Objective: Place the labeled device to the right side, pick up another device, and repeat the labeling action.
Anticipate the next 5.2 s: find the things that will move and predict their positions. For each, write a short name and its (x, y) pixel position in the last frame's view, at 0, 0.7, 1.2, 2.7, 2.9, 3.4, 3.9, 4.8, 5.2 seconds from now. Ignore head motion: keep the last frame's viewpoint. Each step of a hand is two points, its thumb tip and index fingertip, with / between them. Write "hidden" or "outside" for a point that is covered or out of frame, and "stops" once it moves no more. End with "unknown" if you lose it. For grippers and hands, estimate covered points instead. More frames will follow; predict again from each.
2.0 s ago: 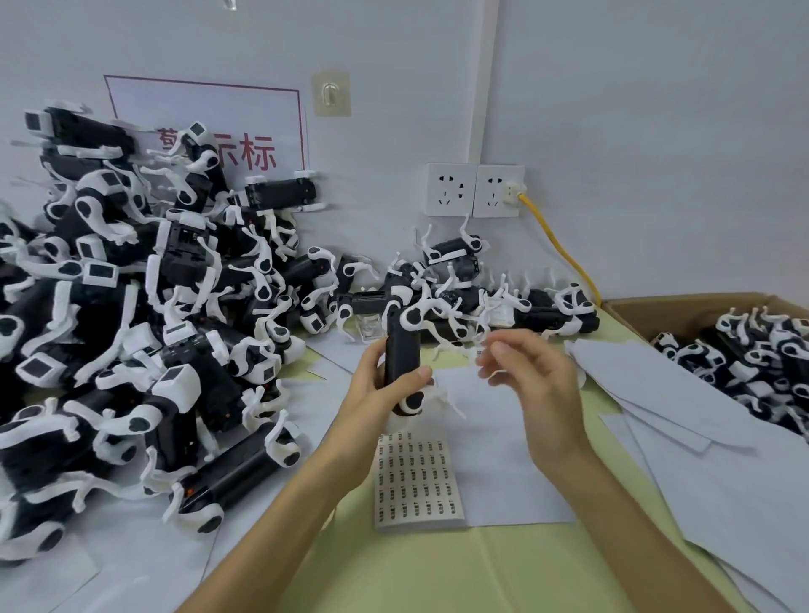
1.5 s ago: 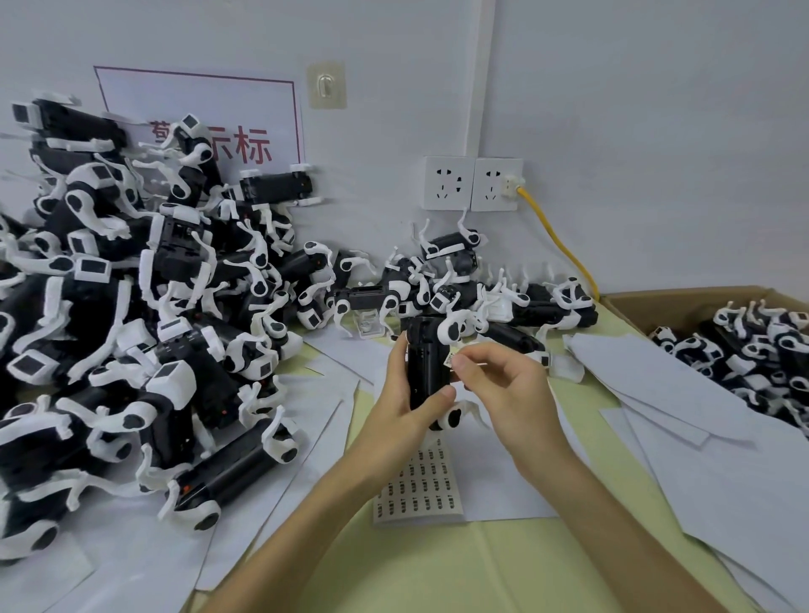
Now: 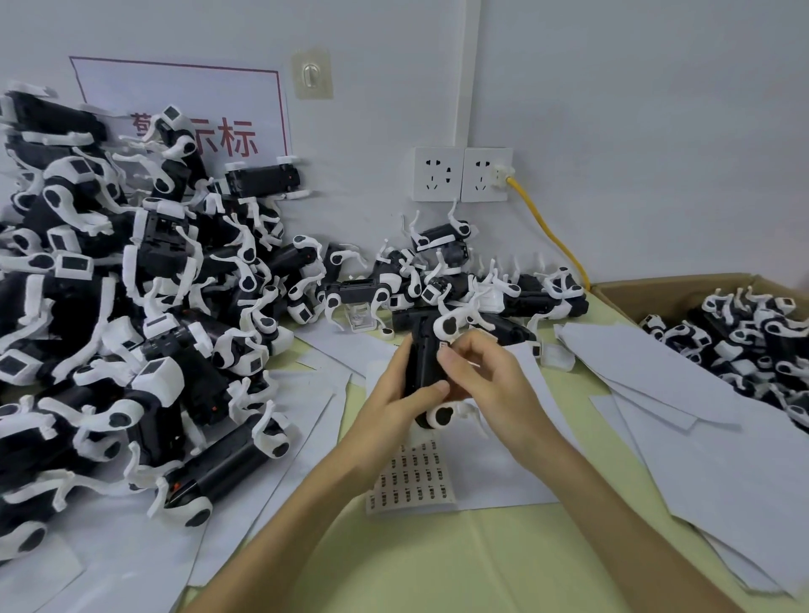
black and white robot dog toy: (427, 364) (434, 374) (414, 374) hidden hidden hidden hidden hidden hidden
black and white robot dog toy: (260, 181) (260, 181) (260, 181) (260, 181) (260, 181) hidden hidden (408, 361) (422, 387)
left hand: (447, 386)/(446, 336) (442, 394)/(455, 343) (422, 368)/(422, 363) (386, 387)/(407, 392) (385, 388)/(405, 390) unknown
right hand: (438, 351)/(450, 373) (451, 357)/(459, 380) (463, 345)/(464, 339) (353, 285)/(347, 271) (292, 240)/(292, 213) unknown

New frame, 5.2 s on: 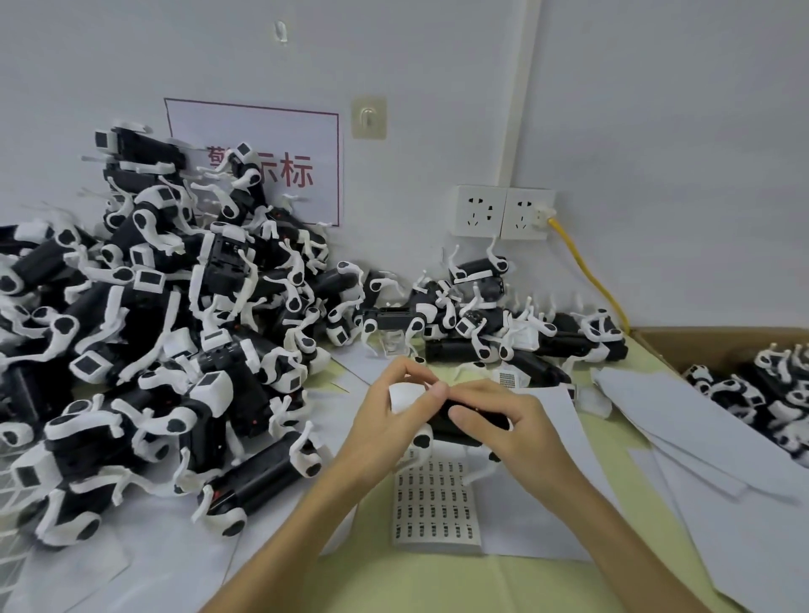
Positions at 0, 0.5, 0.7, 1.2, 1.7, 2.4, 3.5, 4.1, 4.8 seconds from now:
black and white robot dog toy: (455, 422) (429, 379) (432, 373) (379, 355) (399, 376) stops
sheet of small labels: (435, 478) (435, 478) (435, 478) (434, 471) (450, 485) (492, 427) (442, 465) (491, 464) (493, 498)
white paper sheet: (508, 487) (508, 487) (508, 487) (508, 487) (564, 465) (609, 482) (576, 467) (592, 457) (589, 471)
left hand: (442, 381)/(439, 390) (401, 339)/(418, 364) (412, 345)/(436, 363) (375, 355)/(378, 378) (401, 375)/(392, 367) (440, 366)/(425, 346) (454, 387)/(458, 376) (452, 397)/(448, 360) (462, 400)/(460, 362)
right hand: (453, 409)/(437, 388) (463, 392)/(469, 345) (474, 380)/(470, 355) (440, 433)/(461, 374) (466, 451)/(462, 381) (514, 401)/(507, 350) (464, 401)/(468, 388) (491, 401)/(483, 391) (504, 405)/(480, 395)

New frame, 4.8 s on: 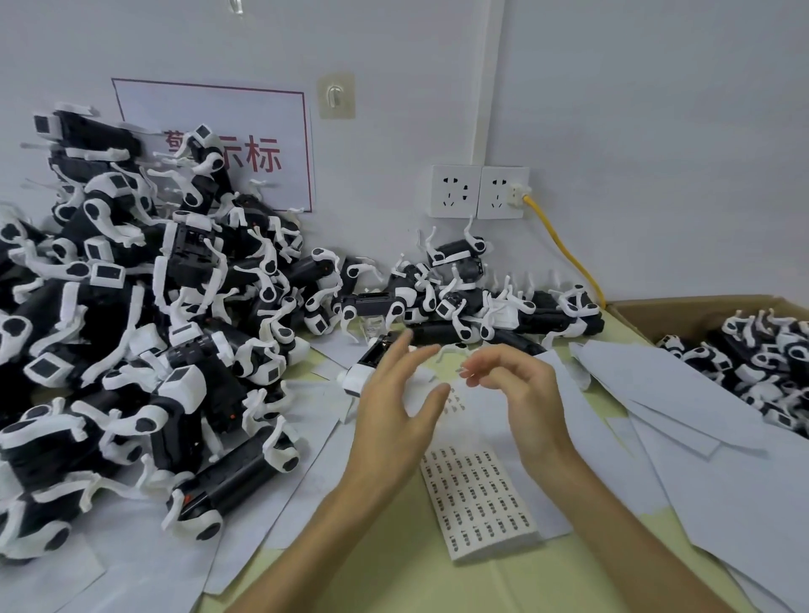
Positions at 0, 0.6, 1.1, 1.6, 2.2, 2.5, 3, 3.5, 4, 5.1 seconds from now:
black and white robot dog toy: (378, 358) (378, 358) (378, 358) (389, 349) (392, 351) (386, 357) (414, 372) (427, 374) stops
left hand: (444, 380)/(441, 342) (441, 382)/(456, 369) (432, 380)/(456, 362) (389, 364)/(378, 349) (387, 356)/(414, 360) (414, 380)/(404, 368) (453, 397)/(433, 365) (445, 382)/(434, 362) (451, 386)/(436, 364) (454, 389)/(436, 370)
right hand: (485, 382)/(462, 374) (460, 368)/(456, 364) (456, 369)/(460, 376) (454, 368)/(457, 371) (460, 370)/(461, 364) (461, 368)/(455, 365) (447, 369)/(446, 366) (450, 363)/(449, 370) stops

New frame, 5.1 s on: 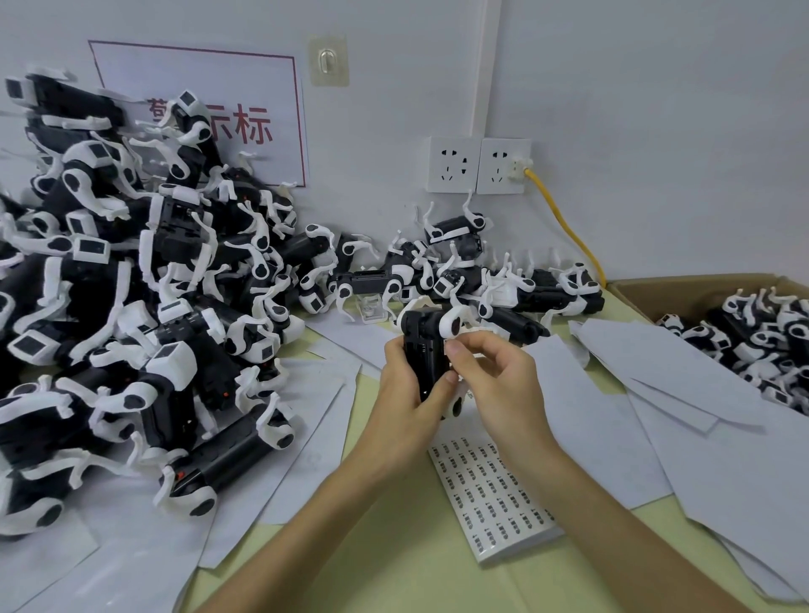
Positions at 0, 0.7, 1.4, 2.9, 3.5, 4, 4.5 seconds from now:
black and white robot dog toy: (426, 354) (432, 362) (421, 371) (415, 375) (420, 369) (441, 394) (659, 242)
left hand: (451, 366)/(433, 347) (446, 352)/(452, 350) (424, 346)/(440, 364) (424, 348)/(441, 371) (428, 367)/(440, 371) (460, 364)/(465, 396) (362, 322)/(402, 343)
right hand: (450, 342)/(446, 349) (453, 343)/(455, 367) (439, 360)/(442, 379) (428, 366)/(429, 385) (447, 361)/(446, 381) (475, 332)/(442, 340) (656, 295)/(595, 289)

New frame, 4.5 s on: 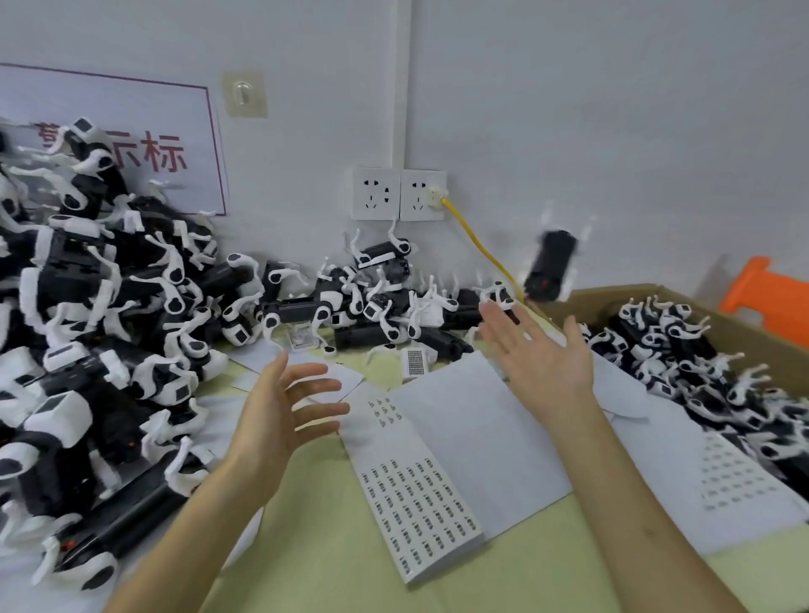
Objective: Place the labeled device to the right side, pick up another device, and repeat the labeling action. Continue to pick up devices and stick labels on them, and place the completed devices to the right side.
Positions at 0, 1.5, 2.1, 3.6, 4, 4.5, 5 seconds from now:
black and white robot dog toy: (124, 512) (113, 515) (329, 358) (314, 341) (331, 345) (269, 343) (287, 395)
right hand: (555, 310)/(506, 307) (174, 482)/(179, 479) (378, 317)/(355, 332) (328, 384)/(331, 328) (356, 383)/(333, 339) (377, 392)/(377, 346) (391, 397)/(367, 374)

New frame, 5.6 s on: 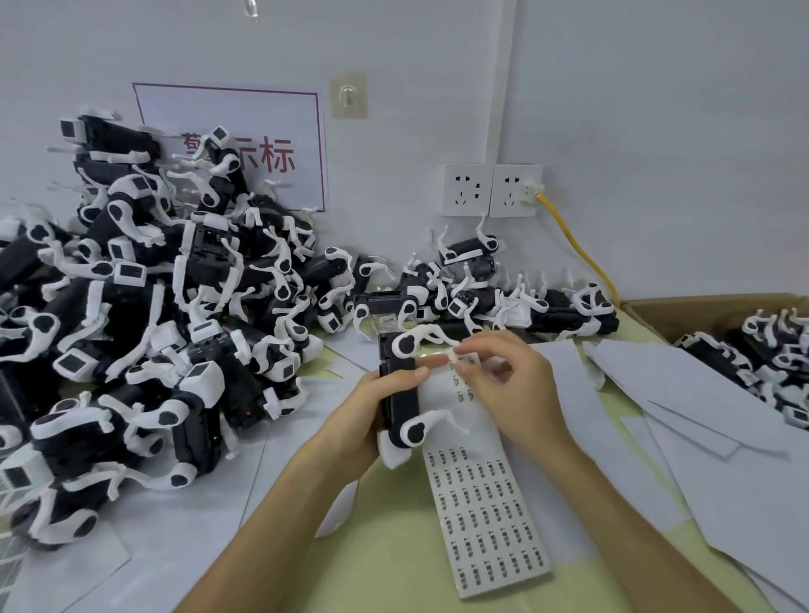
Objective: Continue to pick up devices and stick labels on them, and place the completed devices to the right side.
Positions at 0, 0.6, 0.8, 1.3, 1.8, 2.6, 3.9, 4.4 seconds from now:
black and white robot dog toy: (401, 392) (393, 391) (396, 392) (397, 387) (382, 383) (399, 390) (382, 372) (356, 361)
sheet of small labels: (478, 474) (458, 476) (459, 474) (470, 469) (493, 501) stops
white paper sheet: (575, 430) (561, 433) (562, 432) (566, 436) (583, 453) stops
left hand: (434, 371)/(454, 359) (421, 375)/(443, 357) (424, 375)/(446, 355) (423, 367)/(443, 349) (413, 371)/(422, 349) (433, 386)/(438, 374) (361, 310)/(406, 357) (318, 306)/(373, 343)
right hand: (457, 363)/(455, 349) (446, 375)/(446, 360) (449, 375)/(449, 363) (462, 372)/(450, 359) (475, 380)/(458, 366) (463, 371)/(449, 342) (442, 356)/(441, 361) (453, 340)/(448, 346)

